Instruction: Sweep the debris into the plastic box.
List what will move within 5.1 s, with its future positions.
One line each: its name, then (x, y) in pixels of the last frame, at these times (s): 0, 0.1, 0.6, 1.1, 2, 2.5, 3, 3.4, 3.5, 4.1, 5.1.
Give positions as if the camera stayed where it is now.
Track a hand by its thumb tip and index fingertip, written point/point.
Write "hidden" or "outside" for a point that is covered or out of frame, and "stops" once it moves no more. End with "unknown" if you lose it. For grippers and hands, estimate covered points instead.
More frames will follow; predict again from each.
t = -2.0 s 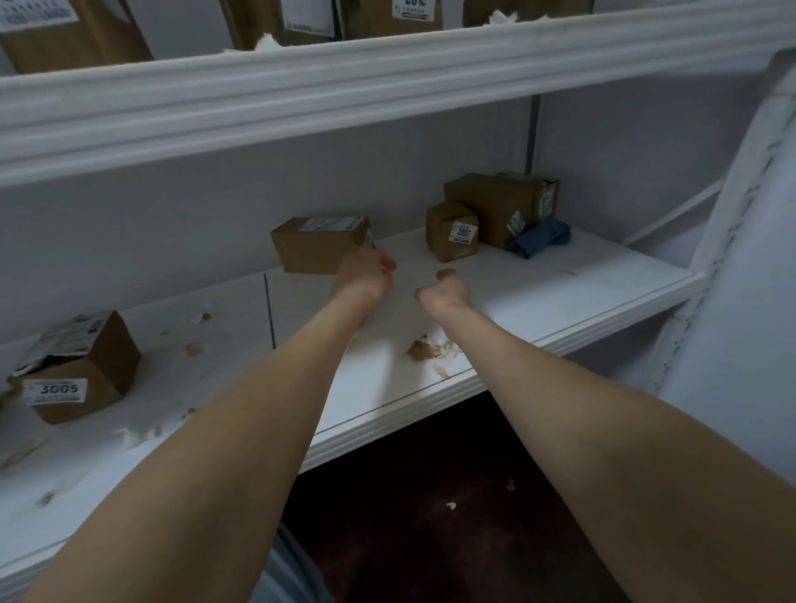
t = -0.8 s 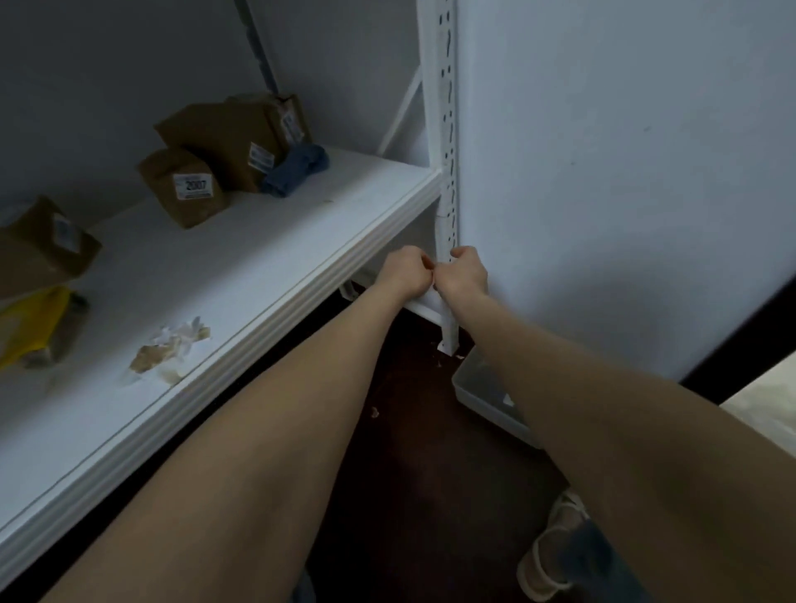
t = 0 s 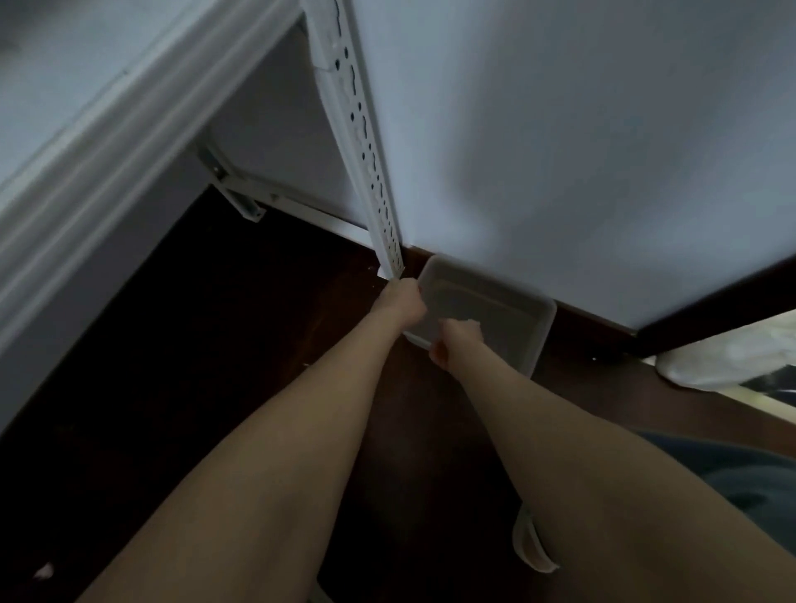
translucent plastic box: (485, 317) (485, 317) (476, 318) (445, 318) (180, 374) outside outside outside outside outside outside
left hand: (421, 301)/(416, 298) (421, 310)/(417, 299) (417, 336)/(418, 330) (390, 324)/(391, 321) (58, 379)/(117, 339) unknown
right hand: (442, 324)/(441, 326) (438, 331)/(439, 338) (456, 350)/(456, 358) (443, 347)/(441, 354) (194, 402)/(212, 377) outside outside outside outside outside outside

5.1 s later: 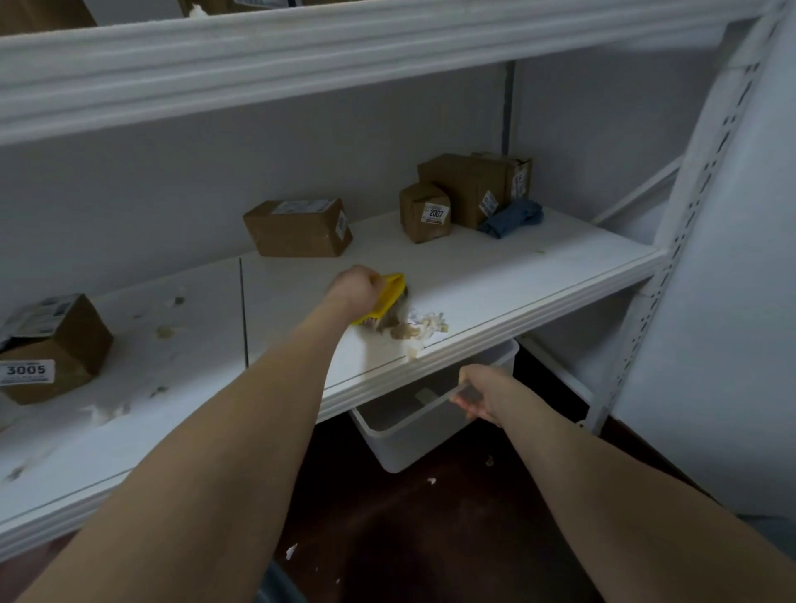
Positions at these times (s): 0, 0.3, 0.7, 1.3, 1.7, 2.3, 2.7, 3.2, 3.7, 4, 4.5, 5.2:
translucent plastic box: (430, 410) (434, 414) (435, 414) (435, 418) (433, 422) (434, 422) (443, 420) (445, 419) (455, 415) (459, 417) (463, 415) (503, 395)
yellow scrub brush: (386, 301) (392, 307) (383, 318) (409, 324) (390, 313) (412, 311) (446, 320) (412, 313) (423, 301) (472, 321) (459, 316) (515, 284)
pile of paper scraps: (419, 328) (429, 344) (429, 346) (433, 357) hidden hidden hidden hidden hidden hidden hidden hidden
left hand: (380, 279)/(375, 282) (388, 284)/(385, 281) (375, 296)/(377, 313) (403, 303)/(405, 307) (380, 295)/(377, 293) (403, 291)/(400, 286) (439, 302)/(435, 300) (403, 296)/(395, 296) (415, 286)/(406, 286) (468, 300)/(460, 296) (454, 295)/(446, 294) (506, 265)/(492, 271)
right hand: (459, 390)/(464, 384) (464, 393)/(469, 387) (468, 394)/(476, 387) (473, 397)/(483, 391) (478, 393)/(484, 390) (476, 395)/(492, 393) (478, 396)/(485, 389) (488, 393)/(504, 394) (500, 391)/(518, 390) (496, 391)/(499, 382) (499, 392)/(504, 383) (539, 380)/(542, 371)

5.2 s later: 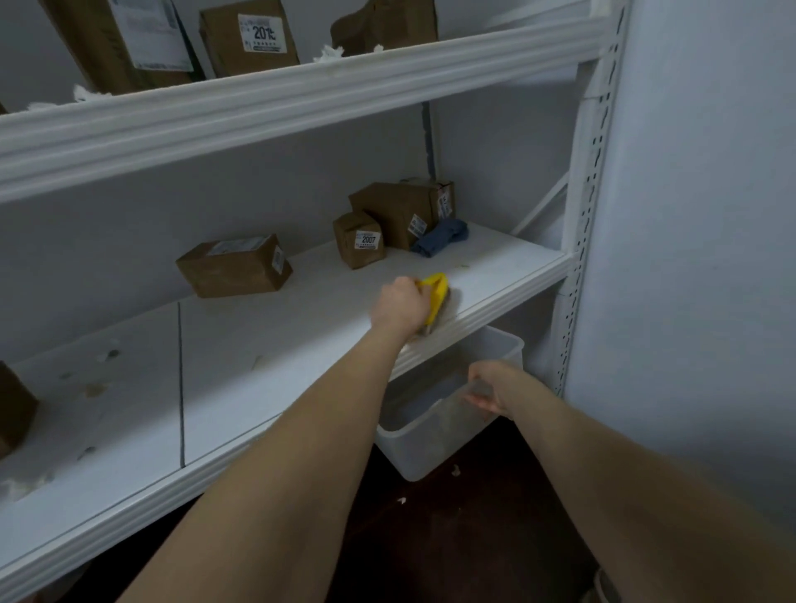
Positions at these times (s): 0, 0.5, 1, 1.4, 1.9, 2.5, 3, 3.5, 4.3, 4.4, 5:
translucent plastic box: (440, 405) (434, 408) (426, 417) (420, 426) (412, 428) (349, 450) (312, 472) (318, 472) stops
yellow scrub brush: (434, 301) (427, 301) (414, 333) (421, 341) (362, 315) (313, 316) stops
pile of paper scraps: hidden hidden hidden hidden hidden (362, 429) (324, 446) (325, 448) (334, 445) stops
left hand: (423, 285)/(414, 291) (417, 284)/(409, 285) (405, 308)/(398, 307) (407, 315)/(400, 315) (348, 300)/(344, 305) (319, 308)/(308, 304) (230, 359)/(222, 366) (249, 361)/(248, 366) (244, 359)/(243, 361) (252, 358)/(245, 361) (246, 355)/(248, 360)
right hand: (469, 386)/(475, 378) (468, 387)/(473, 380) (458, 392)/(472, 396) (455, 399)/(471, 395) (456, 398)/(469, 397) (382, 414)/(385, 408) (342, 433)/(344, 428) (344, 434)/(350, 428) (354, 431)/(364, 426) stops

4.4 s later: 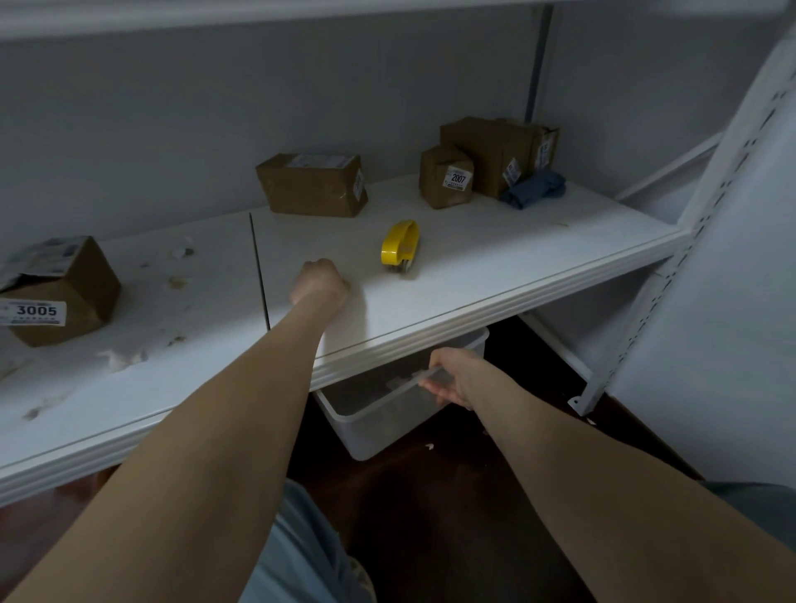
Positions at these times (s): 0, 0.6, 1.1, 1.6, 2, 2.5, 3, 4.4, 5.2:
translucent plastic box: (393, 400) (390, 400) (394, 397) (395, 400) (397, 398) (397, 398) (398, 399) (451, 408) (416, 399)
pile of paper scraps: (404, 382) (401, 380) (404, 376) (406, 378) (407, 377) (406, 379) (409, 380) (467, 386) (425, 390)
left hand: (338, 280)/(328, 282) (330, 276)/(328, 282) (335, 278)/(335, 283) (333, 275)/(329, 279) (336, 275)/(332, 283) (328, 273)/(333, 282) (333, 279)/(335, 270) (451, 399)/(461, 388) (417, 314)/(418, 322)
right hand: (430, 371)/(436, 369) (428, 369)/(432, 367) (432, 365)/(437, 365) (433, 365)/(437, 364) (432, 365)/(438, 366) (430, 372)/(436, 371) (437, 370)/(442, 370) (484, 380)/(484, 379) (458, 377)/(461, 369)

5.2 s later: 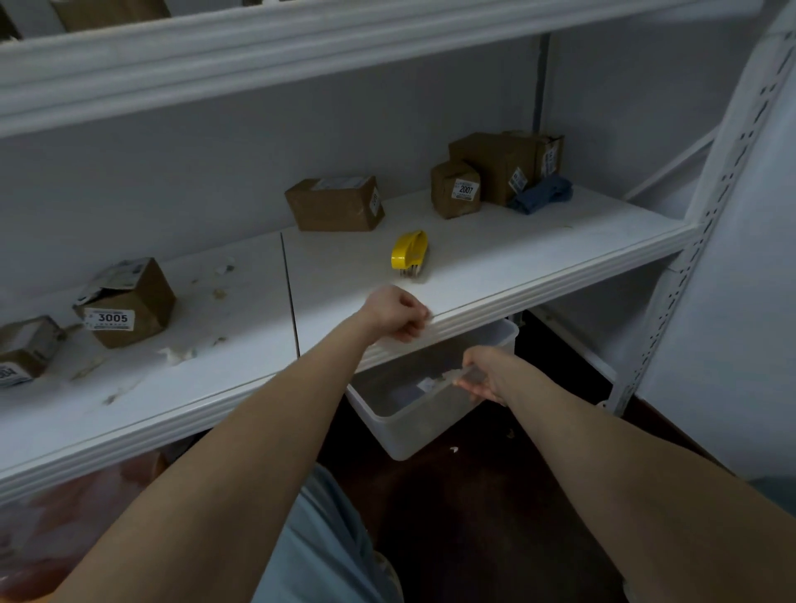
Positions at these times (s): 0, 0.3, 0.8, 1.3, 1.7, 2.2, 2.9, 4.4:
translucent plastic box: (428, 392) (418, 393) (413, 391) (413, 391) (414, 390) (412, 392) (415, 390) (443, 395)
pile of paper scraps: (435, 383) (431, 378) (426, 375) (425, 374) (426, 373) (423, 374) (427, 374) (455, 383)
left hand: (423, 312)/(425, 319) (352, 299)/(356, 292) (358, 294)/(372, 290) (359, 295)/(370, 292) (359, 297)/(361, 294) (361, 299)/(371, 294) (370, 289)/(368, 288) (447, 372)/(448, 373)
right hand: (466, 370)/(469, 364) (456, 368)/(460, 365) (452, 364)/(456, 363) (453, 360)/(459, 360) (453, 361)/(458, 362) (448, 365)/(455, 365) (453, 364)/(461, 363) (484, 371)/(488, 368)

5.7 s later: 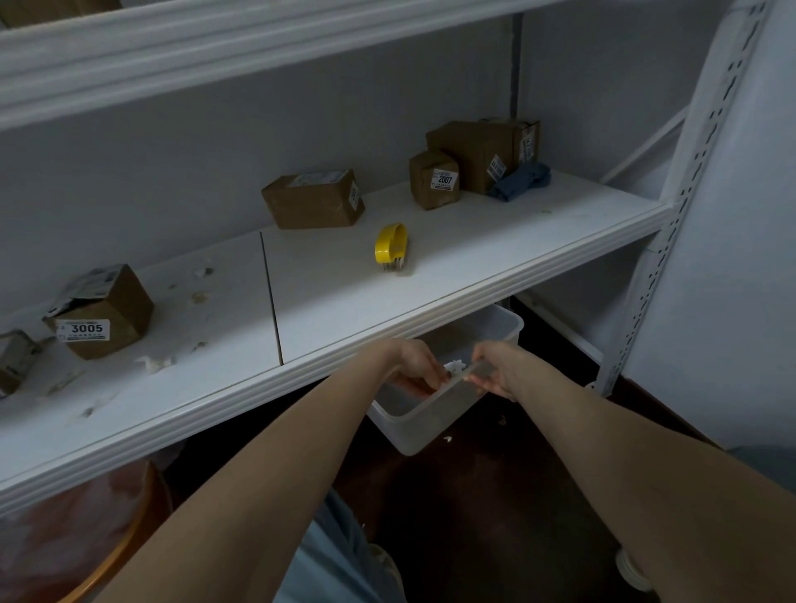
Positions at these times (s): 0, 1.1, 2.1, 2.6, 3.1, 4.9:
translucent plastic box: (440, 383) (469, 373) (493, 365) (489, 363) (488, 366) (494, 365)
pile of paper scraps: (453, 368) (481, 356) (503, 353) (497, 355) stops
left hand: (438, 390)/(446, 386) (491, 368)/(478, 375) (483, 355)/(490, 358) (478, 365)/(485, 367) (469, 380)/(475, 376) (484, 341)/(480, 349)
right hand: (475, 360)/(483, 359) (501, 350)/(501, 345) (527, 349)/(530, 346) (523, 346)/(527, 345) (525, 347)/(527, 345) (525, 353)/(529, 358)

